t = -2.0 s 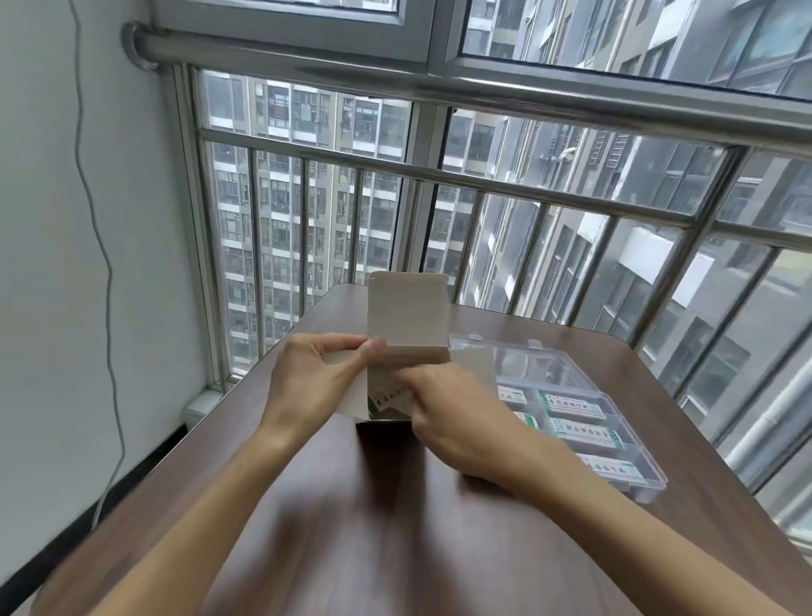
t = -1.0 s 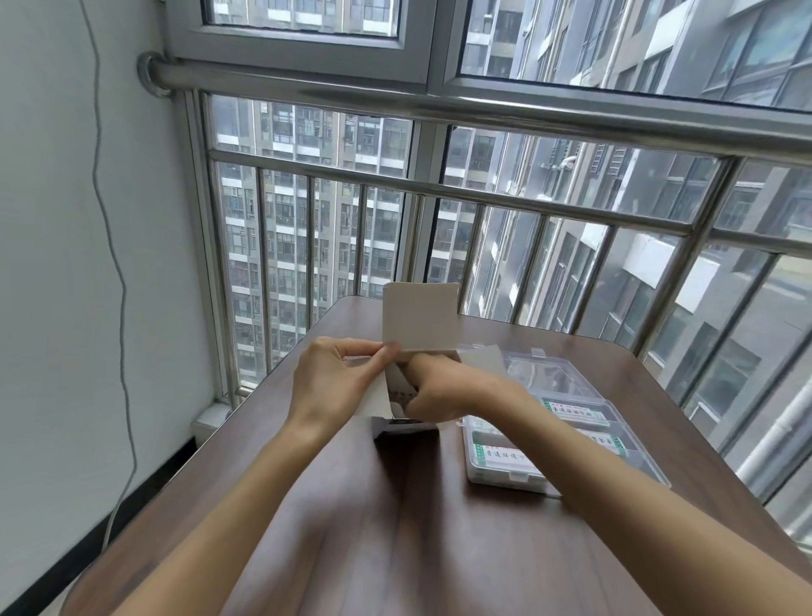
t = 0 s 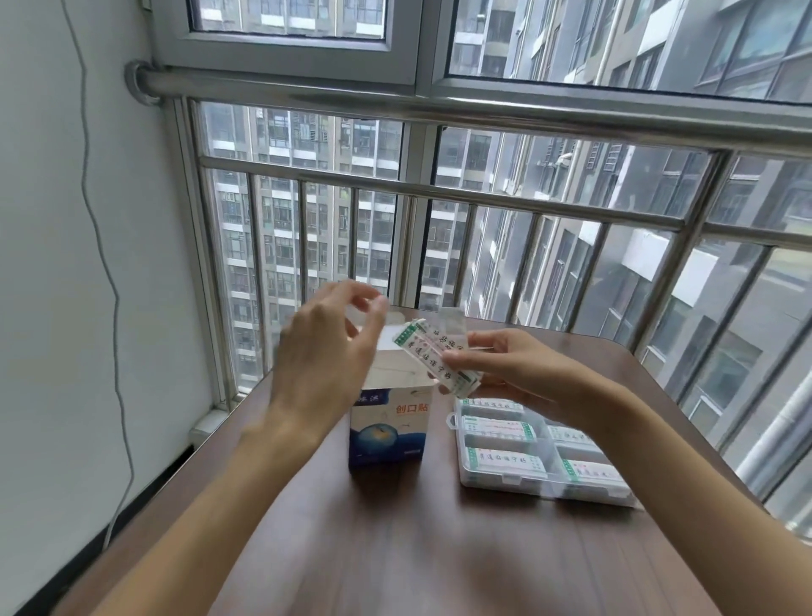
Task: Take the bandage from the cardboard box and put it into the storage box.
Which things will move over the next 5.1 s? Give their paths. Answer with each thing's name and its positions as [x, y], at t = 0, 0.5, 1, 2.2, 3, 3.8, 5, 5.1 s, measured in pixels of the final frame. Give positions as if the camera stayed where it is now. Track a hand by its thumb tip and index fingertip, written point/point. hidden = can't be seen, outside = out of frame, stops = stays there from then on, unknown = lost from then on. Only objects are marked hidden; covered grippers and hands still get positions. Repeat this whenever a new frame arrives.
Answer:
bunch of white and green wrapped bandages: [436, 354] [506, 403] [515, 399] [509, 395] [530, 384] [530, 374] [489, 454] [487, 457]
left hand: [385, 296]/[380, 289] [502, 386]/[504, 396] [501, 388]/[517, 396] [500, 377]/[511, 387] [543, 414]/[533, 353] [542, 381]/[550, 349] [483, 441]/[494, 443] [492, 444]/[494, 445]
right hand: [447, 365]/[430, 362] [527, 402]/[512, 403] [566, 367]/[565, 355] [527, 402]/[524, 388] [550, 388]/[548, 372] [558, 381]/[544, 369] [507, 454]/[509, 443] [503, 453]/[504, 446]

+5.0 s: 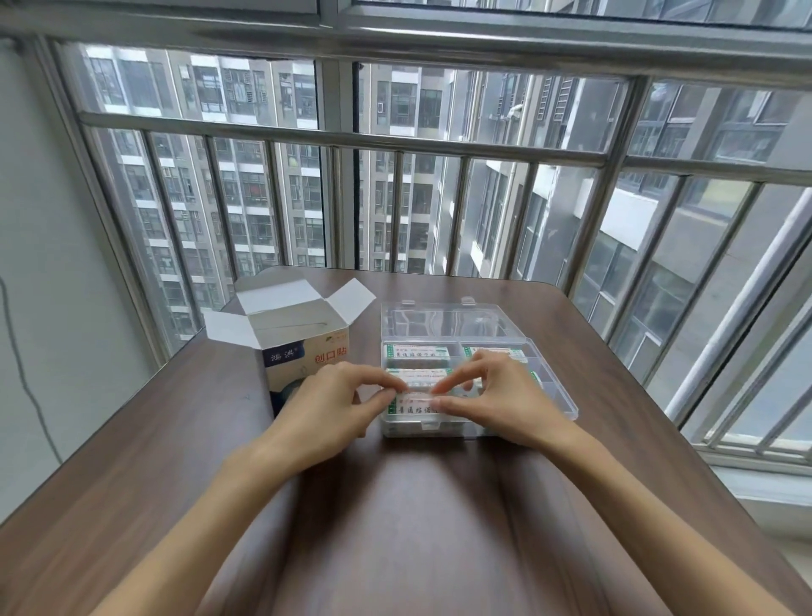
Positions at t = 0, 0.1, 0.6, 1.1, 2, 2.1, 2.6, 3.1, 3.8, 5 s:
blue and white cardboard bandage box: [304, 359] [304, 359] [304, 359] [304, 359] [304, 359] [304, 359] [278, 356] [287, 386] [291, 358] [308, 364]
bunch of white and green wrapped bandages: hidden hidden hidden hidden hidden hidden hidden hidden [304, 355] [312, 298]
left hand: [399, 390]/[411, 391] [408, 393]/[411, 394] [411, 391]/[415, 387] [406, 393]/[413, 395] [326, 298]/[326, 304] [264, 285]/[254, 265] [264, 340]/[275, 296] [280, 381]/[298, 330] [272, 341]/[290, 298] [295, 293]/[285, 285]
right hand: [423, 401]/[426, 389] [419, 400]/[422, 393] [483, 390]/[482, 397] [465, 396]/[477, 406] [373, 333]/[374, 306] [337, 345]/[328, 296] [351, 370]/[335, 375] [325, 398]/[329, 393] [305, 368]/[316, 368] [314, 288]/[303, 312]

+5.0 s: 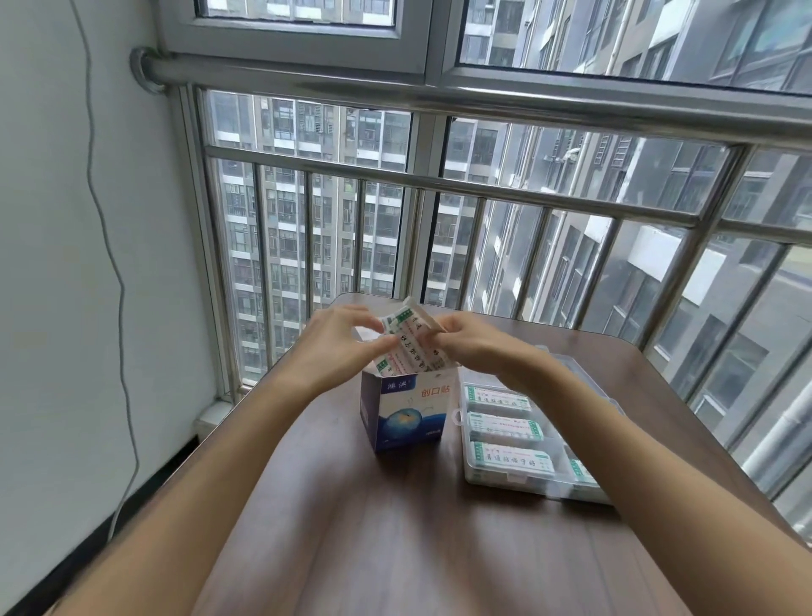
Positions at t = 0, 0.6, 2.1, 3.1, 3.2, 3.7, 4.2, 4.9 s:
bunch of white and green wrapped bandages: [416, 337] [452, 328] [581, 393] [587, 415] [587, 415] [629, 417] [606, 429] [605, 441]
left hand: [401, 330]/[387, 320] [411, 283]/[408, 312] [545, 371]/[555, 380] [538, 354]/[552, 383] [542, 353]/[554, 391] [595, 396]/[596, 389] [576, 410]/[569, 412] [571, 427]/[565, 421]
right hand: [419, 328]/[407, 350] [439, 324]/[438, 351] [546, 412]/[559, 374] [563, 411]/[547, 389] [568, 410]/[548, 388] [626, 410]/[613, 393] [601, 432]/[592, 423] [620, 433]/[632, 431]

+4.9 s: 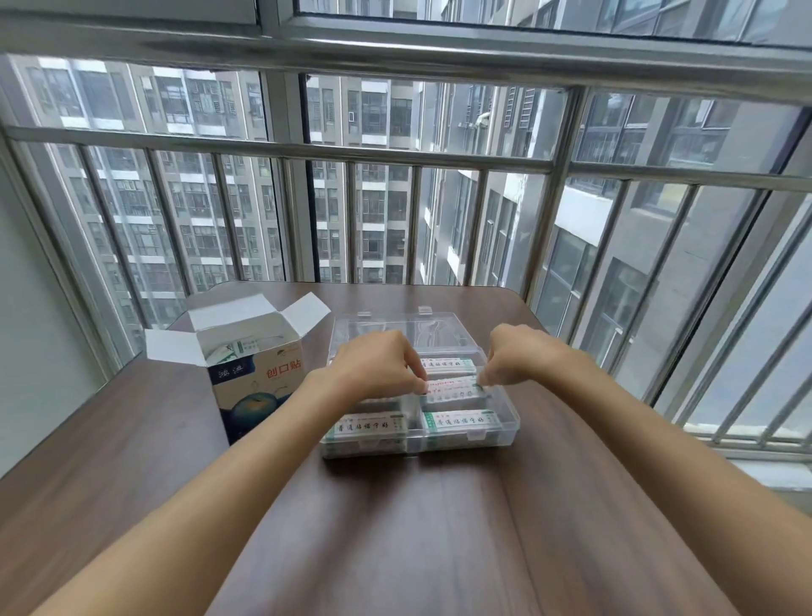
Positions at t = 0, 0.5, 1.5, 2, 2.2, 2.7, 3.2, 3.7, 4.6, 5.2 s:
blue and white cardboard bandage box: [255, 384] [255, 384] [255, 384] [211, 366] [205, 374] [212, 378] [201, 393] stops
bunch of white and green wrapped bandages: hidden hidden hidden hidden hidden [216, 362] [209, 322] [244, 305] [363, 363] [381, 306]
left hand: [431, 381]/[429, 376] [432, 380]/[430, 377] [228, 302]/[216, 267] [162, 361]/[177, 329] [161, 364]/[184, 330] [163, 353]/[210, 330] [145, 346]/[174, 328] [259, 288]/[261, 264] [347, 319]/[375, 339] [380, 295]/[381, 302]
right hand: [480, 378]/[491, 374] [481, 381]/[492, 378] [297, 341]/[288, 309] [246, 387]/[239, 380] [220, 350]/[204, 350] [216, 384]/[211, 373] [224, 305]/[233, 307] [264, 290]/[269, 291] [383, 338]/[384, 320] [379, 307]/[379, 291]

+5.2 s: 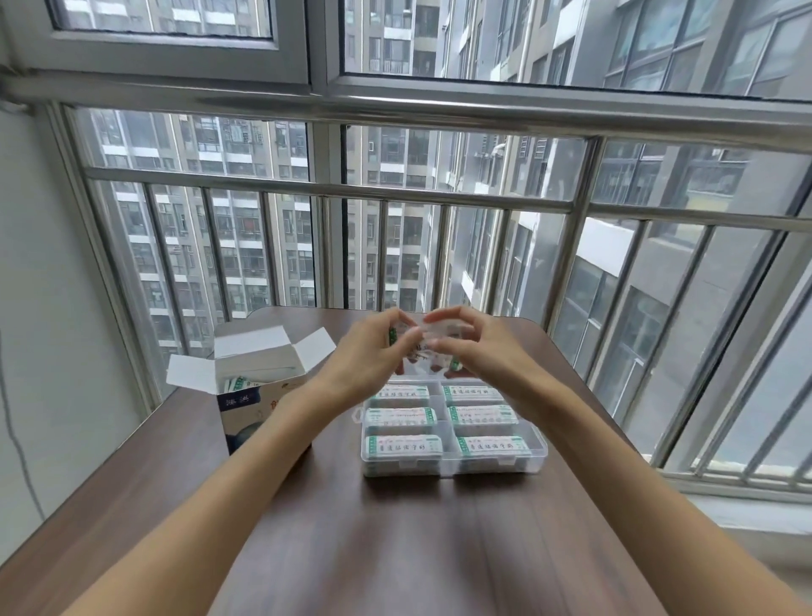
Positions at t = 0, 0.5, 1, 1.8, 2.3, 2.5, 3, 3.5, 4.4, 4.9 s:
blue and white cardboard bandage box: [260, 409] [260, 409] [260, 409] [260, 409] [260, 409] [260, 409] [260, 409] [260, 409] [262, 407] [275, 399]
bunch of white and green wrapped bandages: [424, 338] [413, 377] [399, 409] [404, 416] stops
left hand: [422, 328]/[422, 334] [404, 377]/[410, 361] [392, 387]/[392, 383] [387, 408]/[395, 401] [378, 403]/[392, 403] [389, 380]/[404, 382] [466, 399]/[458, 399] [462, 402]/[457, 403] [217, 372]/[233, 352] [244, 395]/[244, 347]
right hand: [423, 339]/[422, 324] [421, 388]/[414, 364] [409, 404]/[404, 394] [429, 408]/[440, 403] [426, 408]/[439, 401] [468, 382]/[482, 384] [500, 407]/[522, 408] [502, 413]/[521, 413] [290, 388]/[293, 388] [303, 404]/[283, 402]

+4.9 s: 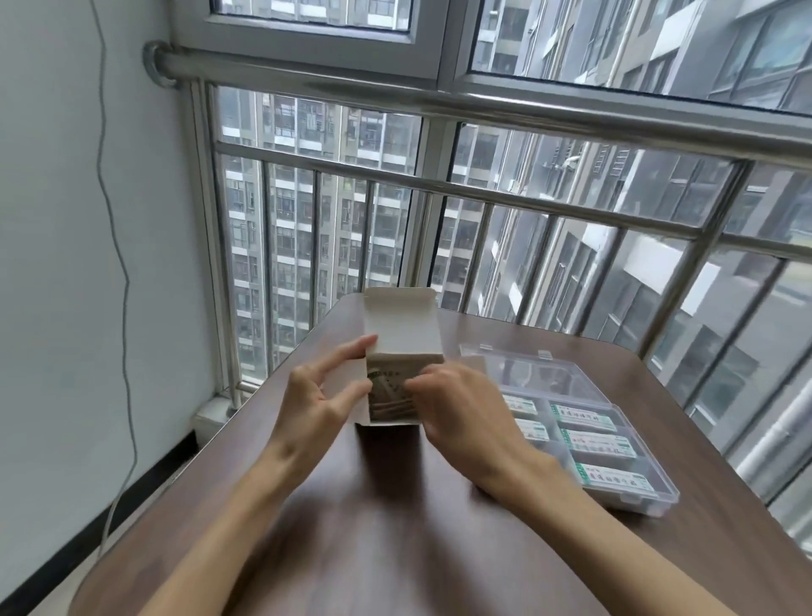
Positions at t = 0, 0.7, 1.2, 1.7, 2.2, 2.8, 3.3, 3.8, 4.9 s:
bunch of white and green wrapped bandages: hidden [382, 381] [379, 384] [398, 343] [436, 318] [534, 399] [542, 398] [540, 407] [557, 400]
left hand: [372, 379]/[383, 333] [366, 382]/[373, 332] [366, 383]/[371, 333] [352, 357]/[368, 323] [344, 328]/[322, 286] [502, 402]/[517, 424] [520, 404]/[542, 398] [514, 418]/[533, 420] [540, 403]/[557, 414]
right hand: [424, 398]/[403, 392] [398, 396]/[402, 390] [374, 390]/[390, 400] [383, 352]/[391, 347] [432, 316]/[430, 326] [530, 399]/[542, 368] [537, 399]/[545, 383] [540, 399]/[532, 385] [563, 376]/[575, 347]

